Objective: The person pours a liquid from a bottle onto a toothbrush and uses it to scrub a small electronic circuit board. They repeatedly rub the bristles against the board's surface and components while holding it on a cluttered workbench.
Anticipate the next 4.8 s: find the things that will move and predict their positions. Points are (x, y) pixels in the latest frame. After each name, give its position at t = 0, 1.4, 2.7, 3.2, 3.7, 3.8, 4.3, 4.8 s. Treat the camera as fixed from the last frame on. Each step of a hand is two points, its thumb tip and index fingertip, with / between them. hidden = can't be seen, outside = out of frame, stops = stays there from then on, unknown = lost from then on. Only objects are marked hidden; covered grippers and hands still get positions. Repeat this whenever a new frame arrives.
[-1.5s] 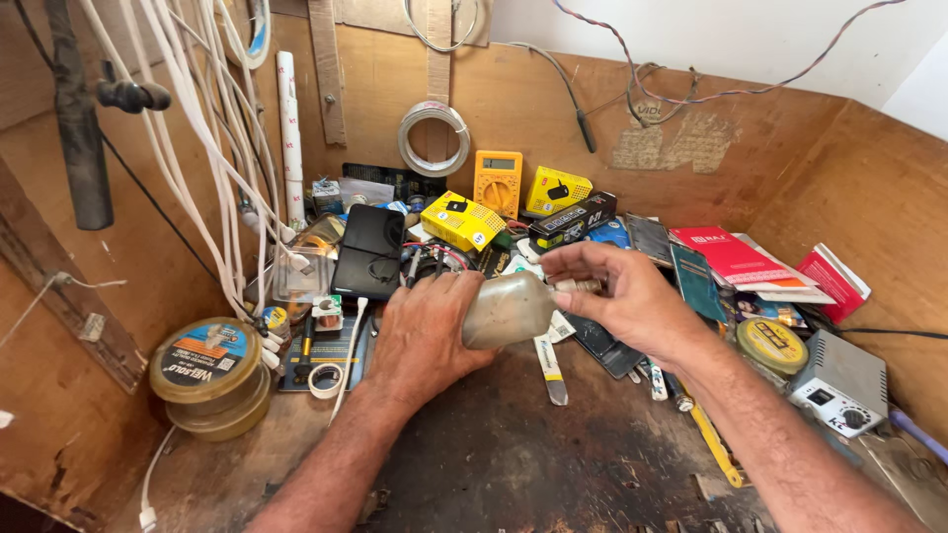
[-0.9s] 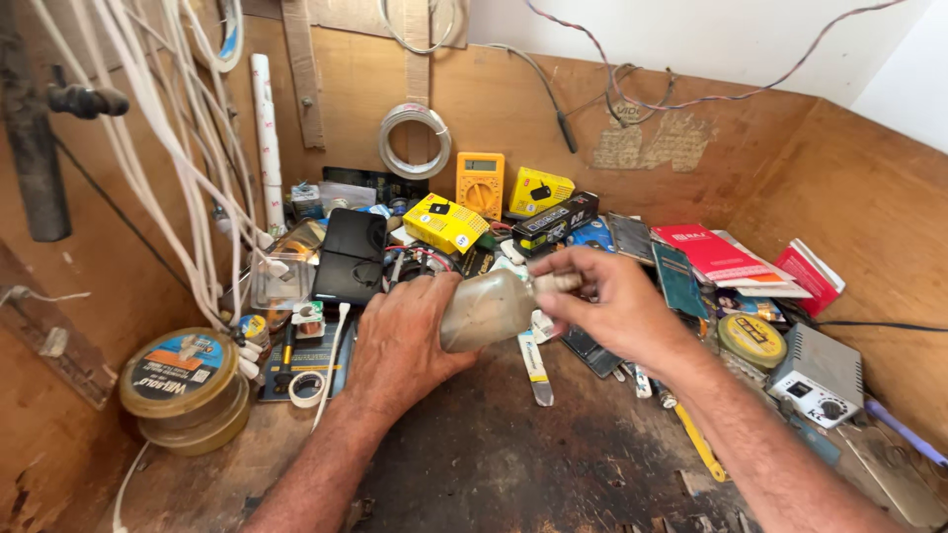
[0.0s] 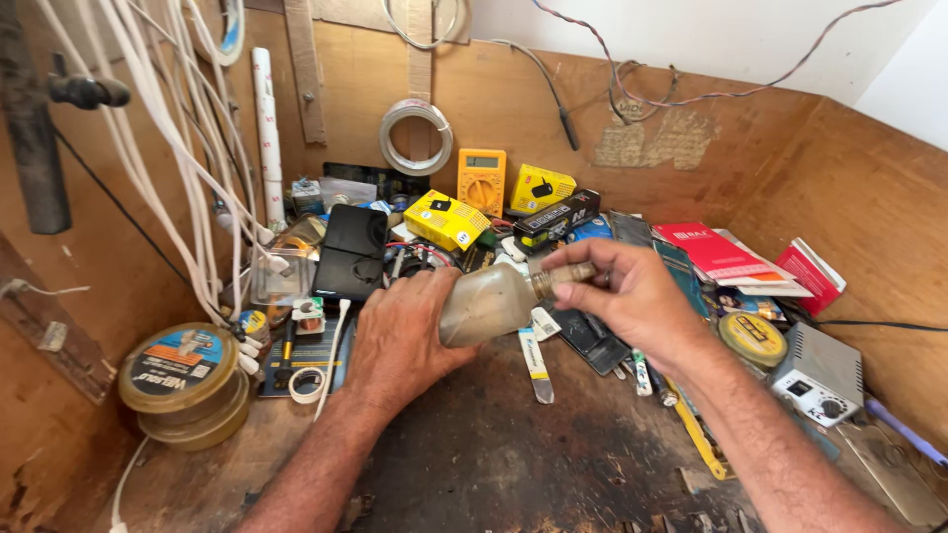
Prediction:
translucent plastic bottle: (474, 309) (471, 308) (471, 304) (475, 291) (483, 283) stops
bottle nozzle cap: (572, 274) (663, 305) stops
green and white toothbrush: (640, 367) (640, 361) (655, 305) (604, 313) (600, 316) (598, 319) (591, 325) (611, 311)
left hand: (472, 348)/(456, 277) (475, 344)/(453, 272) (480, 361)/(469, 263) (471, 342)/(487, 249) (469, 317)/(502, 241) (469, 314)/(504, 244) (462, 290)/(509, 247) (475, 317)/(507, 243)
right hand: (558, 290)/(546, 267) (623, 388)/(670, 400) (723, 313)/(711, 301) (644, 321)/(640, 306) (639, 329)/(620, 304) (634, 329)/(614, 307) (629, 334)/(608, 320) (635, 319)/(623, 308)

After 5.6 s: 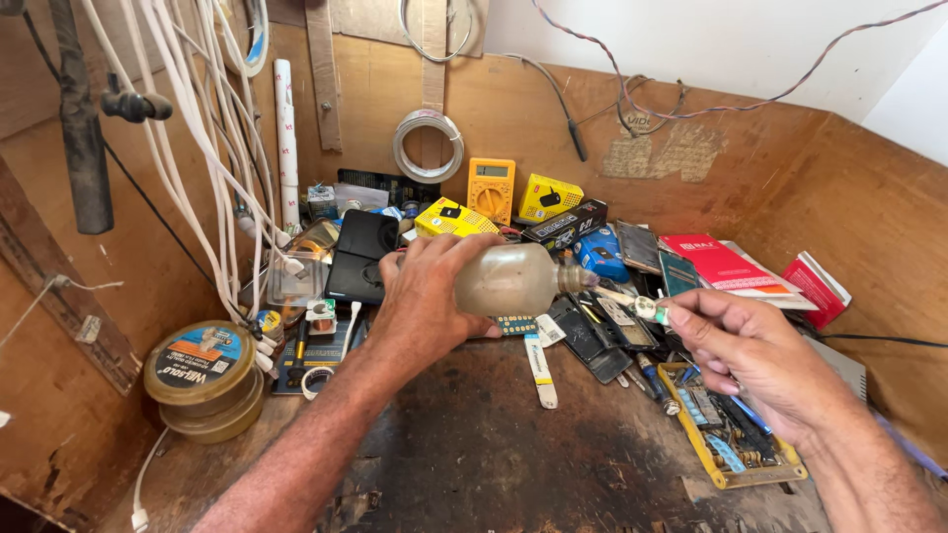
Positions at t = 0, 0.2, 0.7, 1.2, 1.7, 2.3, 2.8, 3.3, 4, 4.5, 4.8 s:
translucent plastic bottle: (492, 280) (496, 274) (570, 249) (599, 275) (584, 286) (604, 312) (622, 314) (620, 307) (612, 300) stops
bottle nozzle cap: hidden hidden (673, 310) (678, 309) (691, 288) (736, 251) (697, 275) (701, 262) (674, 267) (682, 266) (683, 265)
green and white toothbrush: (647, 308) (662, 301) (760, 269) (718, 288) (715, 269) (763, 217) (720, 242) (725, 230) (700, 231) (703, 232) (694, 238)
left hand: (496, 342)/(495, 238) (502, 337)/(490, 235) (606, 313)/(565, 223) (637, 338)/(592, 262) (615, 353)/(570, 262) (620, 382)/(580, 281) (635, 385)/(599, 285) (635, 375)/(592, 283) (624, 366)/(589, 279) stops
right hand: (682, 320)/(664, 319) (698, 314)/(679, 314) (768, 292)/(753, 296) (673, 310)/(697, 311) (684, 295)/(699, 299) (711, 274)/(694, 241) (682, 281)/(695, 268) (668, 278)/(669, 253) (662, 269)/(679, 261) (658, 271)/(672, 267) (663, 275)/(671, 259)

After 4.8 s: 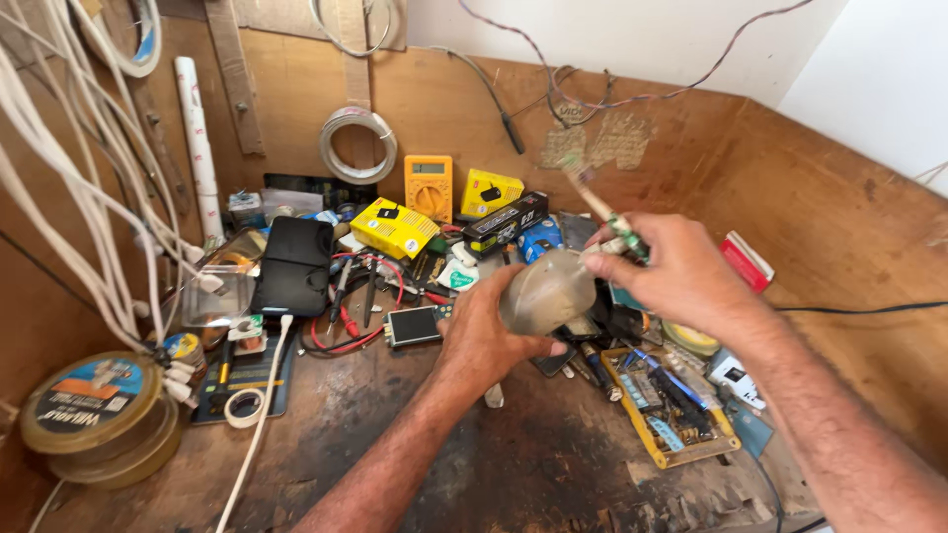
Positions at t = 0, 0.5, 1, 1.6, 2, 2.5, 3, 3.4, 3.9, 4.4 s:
translucent plastic bottle: (547, 293) (548, 291) (647, 216) (687, 195) (646, 226) (646, 226) (646, 226) (688, 219) (768, 183) (650, 203)
bottle nozzle cap: (601, 253) (593, 247) (714, 166) (695, 122) hidden hidden hidden hidden (841, 112) (682, 151)
green and white toothbrush: (616, 225) (604, 225) (770, 125) (803, 102) (767, 177) (592, 268) (508, 301) (536, 321) (531, 337) (526, 336)
left hand: (559, 356)/(520, 269) (559, 347)/(517, 271) (563, 306)/(487, 229) (495, 282)/(463, 256) (440, 299)/(429, 273) (505, 294)/(494, 278) (501, 279)/(517, 289) (534, 294)/(549, 313) (528, 311)/(543, 332) (523, 308)/(540, 326)
right hand: (590, 264)/(597, 247) (585, 247)/(613, 247) (729, 154)/(740, 182) (758, 129)/(779, 156) (721, 184)/(728, 209) (571, 283)/(581, 294) (650, 207)/(651, 211) (697, 163)/(705, 198) (751, 183)/(852, 177) (755, 168)/(843, 162)

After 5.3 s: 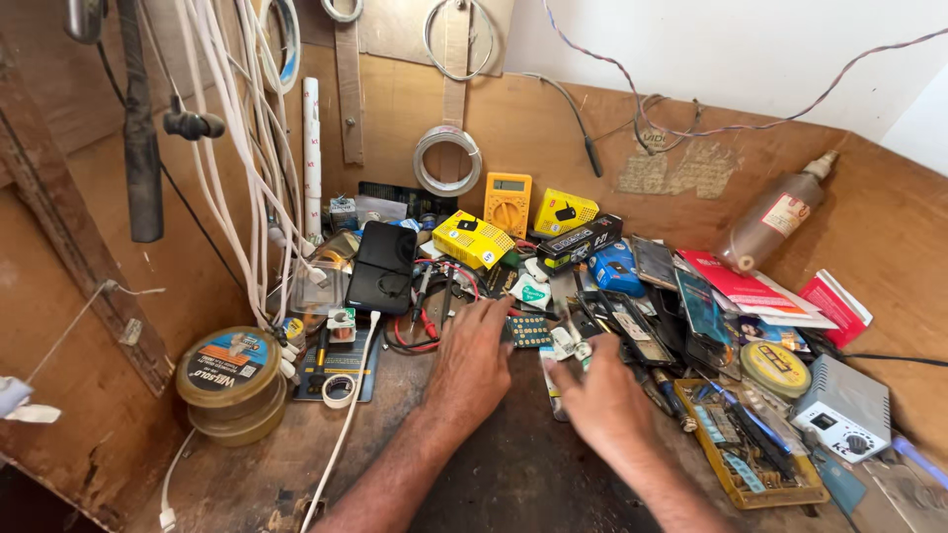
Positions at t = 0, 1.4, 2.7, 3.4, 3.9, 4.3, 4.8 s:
green and white toothbrush: (578, 348) (540, 329) (530, 332) (532, 356) (521, 355) (551, 363) (540, 347)
small phone circuit board: (517, 330) (501, 340) stops
left hand: (507, 347)/(505, 299) (493, 362)/(475, 296) (491, 364)/(469, 300) stops
right hand: (557, 370)/(598, 355) (541, 343)/(535, 317) (530, 349)/(522, 322) (539, 381)/(529, 352) (526, 378)/(519, 349) (551, 383)/(538, 352) (545, 372)/(537, 345)

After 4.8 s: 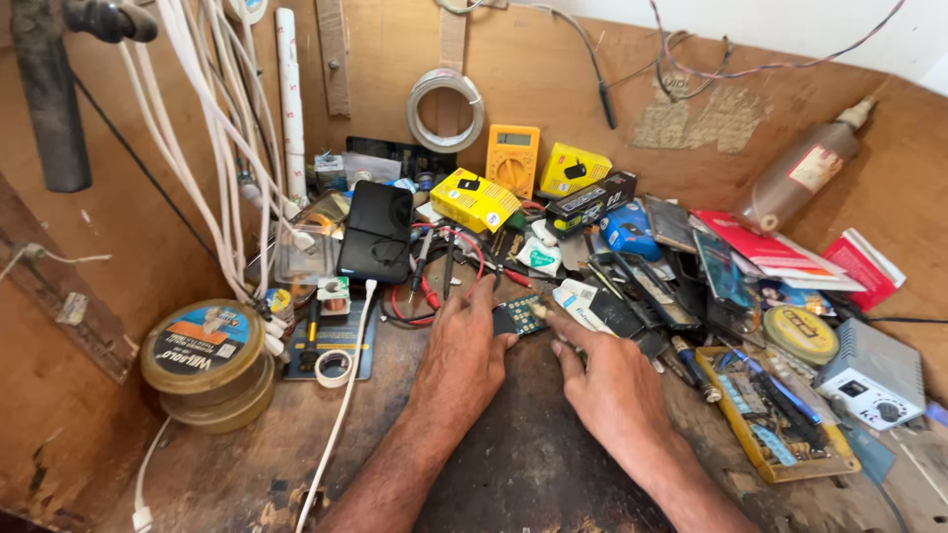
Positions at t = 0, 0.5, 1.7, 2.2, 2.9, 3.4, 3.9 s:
green and white toothbrush: (554, 323) (548, 306) (532, 305) (555, 311) (552, 319) (540, 320) (568, 315)
left hand: (505, 338)/(486, 278) (506, 338)/(485, 275) (508, 322)/(494, 258) stops
right hand: (558, 348)/(550, 320) (553, 325)/(542, 297) (539, 325)/(530, 297) (558, 332)/(552, 307) (552, 338)/(542, 308) (548, 347)/(539, 313) (567, 336)/(559, 309)

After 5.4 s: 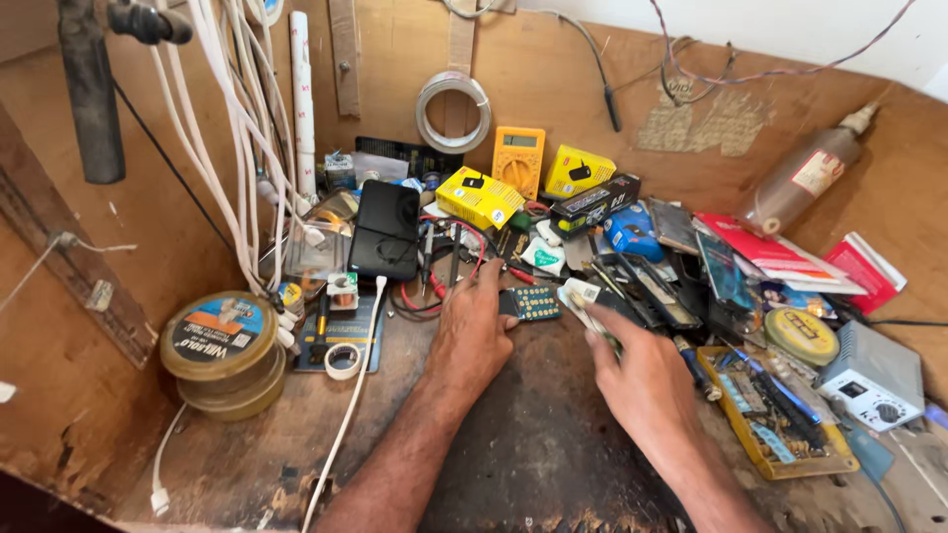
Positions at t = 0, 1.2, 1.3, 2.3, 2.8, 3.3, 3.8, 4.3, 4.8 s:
green and white toothbrush: (595, 326) (586, 317) (587, 319) (566, 305) (543, 307) (578, 312) (559, 316) (576, 323) (562, 303)
small phone circuit board: (521, 303) (520, 307) (508, 286) (521, 310) stops
left hand: (510, 321)/(497, 260) (506, 281)/(503, 299) (517, 295)/(498, 277) (516, 325)/(525, 278) (517, 325)/(520, 277) (515, 328)/(516, 285) (511, 329)/(510, 287) (512, 329)/(510, 291) (513, 329)/(517, 284)
right hand: (594, 340)/(593, 312) (579, 322)/(585, 291) (580, 327)/(581, 296) (564, 317)/(559, 291) (550, 331)/(545, 300) (578, 326)/(576, 300) (559, 340)/(556, 309) (572, 333)/(569, 308) (561, 317)/(556, 289)

